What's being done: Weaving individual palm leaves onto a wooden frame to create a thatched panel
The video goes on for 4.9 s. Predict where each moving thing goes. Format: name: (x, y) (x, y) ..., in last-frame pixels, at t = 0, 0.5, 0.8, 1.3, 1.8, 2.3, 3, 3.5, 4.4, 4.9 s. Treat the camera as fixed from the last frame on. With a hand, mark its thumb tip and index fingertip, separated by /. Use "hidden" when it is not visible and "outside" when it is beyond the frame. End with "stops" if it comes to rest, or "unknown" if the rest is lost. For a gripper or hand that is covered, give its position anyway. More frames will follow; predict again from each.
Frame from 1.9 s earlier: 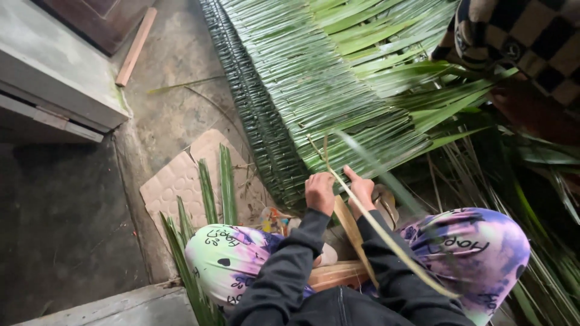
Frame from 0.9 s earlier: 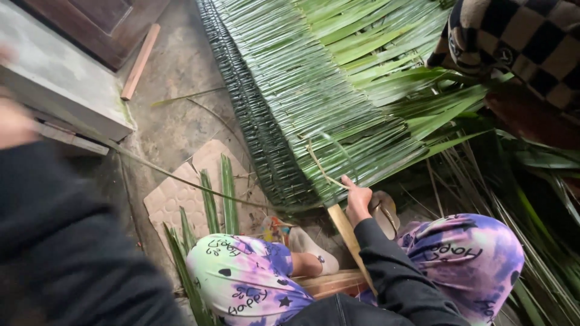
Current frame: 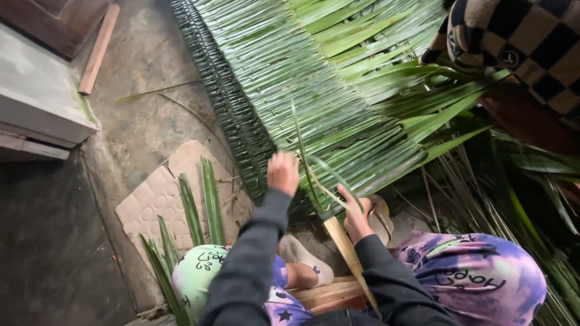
thatched palm panel on wooden slat: (295, 91) (294, 104) (299, 103) (300, 107) (301, 108) (304, 109) (306, 119) (309, 123) (291, 120) (299, 123)
thin stitching strip: (308, 177) (347, 176) (327, 183) (341, 220) (333, 205) (369, 258) (352, 238) (366, 217) stops
pair of long green palm leaves: (212, 201) (212, 201) (212, 201) (212, 201) (212, 201) (212, 201) (212, 201) (212, 201) (224, 256) (215, 256)
left hand: (297, 160)/(293, 160) (350, 228)/(345, 231) (356, 261)/(347, 267) (369, 249)/(371, 251) (349, 224)/(357, 216) (422, 294)/(415, 311) (409, 312)/(404, 269) (168, 313)/(163, 310) (228, 276)/(219, 276) (220, 274)/(211, 272)
right hand: (336, 184)/(344, 188) (335, 188)/(343, 197) (333, 193)/(338, 200) (338, 186)/(341, 198) (343, 196)/(343, 191) (343, 189)/(347, 191) (343, 187)/(346, 191) (363, 183)/(359, 184) (361, 222)/(373, 210) (359, 230)/(369, 215)

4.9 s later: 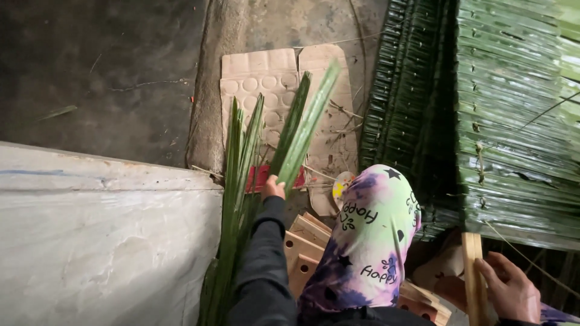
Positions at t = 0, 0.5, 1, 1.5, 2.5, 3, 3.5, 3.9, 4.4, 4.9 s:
thatched palm panel on wooden slat: (521, 127) (532, 119) (544, 109) (525, 88) (520, 69) (522, 77) (510, 99) (520, 95) (514, 88) (514, 88)
pair of long green palm leaves: (290, 168) (278, 163) (284, 157) (298, 164) (298, 164) (298, 164) (298, 164) (287, 158) (290, 155) (313, 155)
left hand: (282, 184)/(277, 176) (273, 183)/(265, 176) (274, 189)/(266, 183) (424, 135)/(406, 134) (452, 147)/(452, 133) (450, 155)/(427, 139) (280, 137)/(272, 127) (275, 185)/(270, 180) (278, 183)/(270, 173) (283, 203)/(281, 195)
right hand: (478, 264)/(493, 260) (480, 270)/(475, 268) (484, 260)/(478, 253) (463, 244)/(443, 245) (454, 222)/(443, 223) (442, 215)/(435, 217) (444, 227)/(457, 217) (458, 245)/(470, 229) (477, 249)/(486, 239) (325, 143)/(339, 126)

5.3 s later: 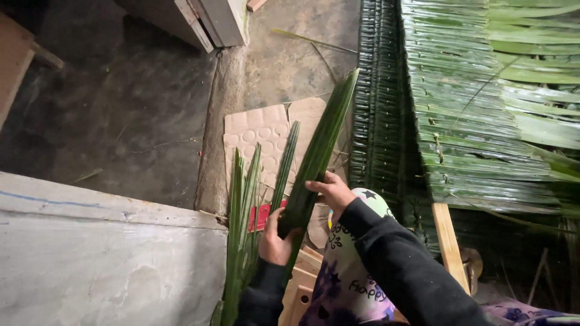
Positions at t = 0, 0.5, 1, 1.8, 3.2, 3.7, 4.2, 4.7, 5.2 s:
pair of long green palm leaves: (306, 186) (306, 197) (299, 205) (299, 184) (421, 248) (418, 220) (404, 216) (418, 215) (417, 213)
left hand: (298, 233)/(283, 210) (280, 228)/(272, 212) (254, 223)/(240, 215) (280, 225)/(270, 215) (357, 216)/(368, 202) (421, 218)/(422, 207) (415, 211)/(411, 203) (417, 210)/(415, 203) (418, 208)/(414, 200)
right hand: (311, 185)/(307, 178) (299, 183)/(303, 174) (308, 174)/(306, 167) (309, 181)/(305, 178) (428, 256)/(420, 254) (470, 224)/(476, 236) (455, 217)/(461, 226) (456, 215)/(455, 222) (452, 211)/(448, 218)

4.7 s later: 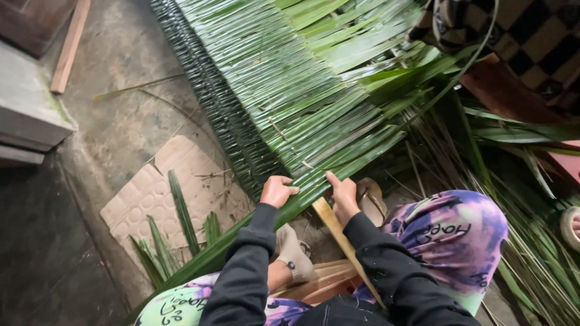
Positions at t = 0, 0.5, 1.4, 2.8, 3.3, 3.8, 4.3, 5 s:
thatched palm panel on wooden slat: (281, 81) (281, 81) (281, 81) (281, 81) (281, 81) (281, 81) (285, 95) (291, 93)
pair of long green palm leaves: (304, 192) (301, 193) (337, 168) (373, 151) (369, 162) (376, 168) (358, 158) (361, 151)
left hand: (298, 192)/(295, 184) (298, 189)/(294, 183) (299, 188)/(284, 202) (308, 176)/(301, 174) (302, 179)/(302, 182) (292, 181)/(299, 182) (300, 173)/(299, 177) (274, 149)/(267, 147)
right hand: (328, 171)/(335, 175) (322, 172)/(327, 177) (321, 176)/(327, 181) (353, 142)/(363, 155) (354, 151)/(364, 160) (359, 156)/(359, 169) (351, 141)/(357, 152) (317, 158)/(328, 166)

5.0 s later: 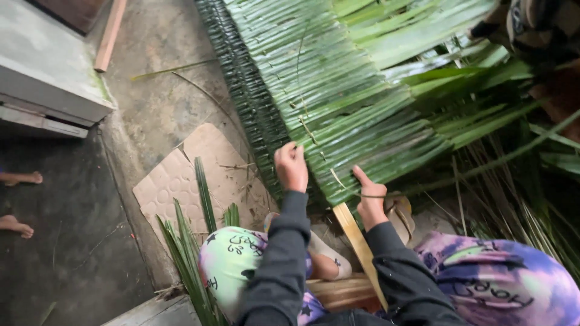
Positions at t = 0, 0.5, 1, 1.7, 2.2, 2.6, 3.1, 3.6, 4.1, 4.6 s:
thatched palm panel on wooden slat: (326, 91) (320, 78) (322, 82) (321, 85) (325, 86) (312, 87) (325, 87) (319, 91) (317, 94) (314, 94)
thin stitching strip: (498, 163) (498, 163) (280, 145) (347, 205) (367, 217) (383, 251) (357, 252) (325, 223) (382, 268) (382, 268)
pair of long green palm leaves: (399, 161) (400, 162) (393, 156) (392, 155) (395, 154) (391, 156) (390, 160) (385, 164) (392, 159) (391, 161)
left hand: (302, 148)/(295, 145) (311, 101)/(307, 102) (314, 162)/(312, 162) (331, 170)/(328, 166) (336, 172)/(333, 171) (339, 173)/(334, 174) (343, 168)/(337, 167) (332, 171)/(328, 170) (328, 186)/(334, 182) (341, 234)/(341, 228)
right hand: (348, 163)/(358, 173) (353, 162)/(363, 174) (352, 158)/(361, 168) (347, 157)/(356, 168) (346, 158)/(357, 167) (349, 160)/(360, 165) (353, 153)/(369, 162) (356, 164)/(357, 166) (347, 160)/(360, 170) (344, 159)/(357, 170)

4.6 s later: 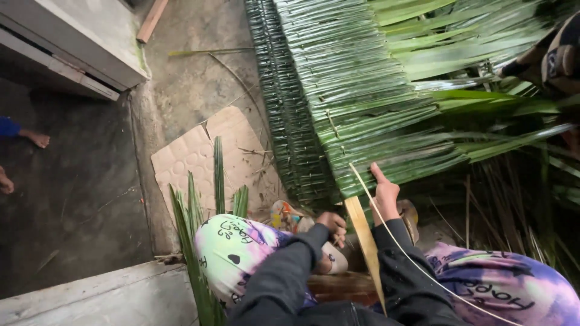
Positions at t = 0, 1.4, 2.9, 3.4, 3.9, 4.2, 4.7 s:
thatched palm panel on wooden slat: (353, 91) (356, 99) (357, 78) (353, 71) (353, 63) (349, 76) (351, 77)
thin stitching strip: (408, 258) (413, 248) (522, 276) (353, 151) (306, 116) (367, 150) (384, 143)
left hand: (348, 232)/(349, 226) (348, 194)/(348, 190) (357, 152)/(359, 159) unknown

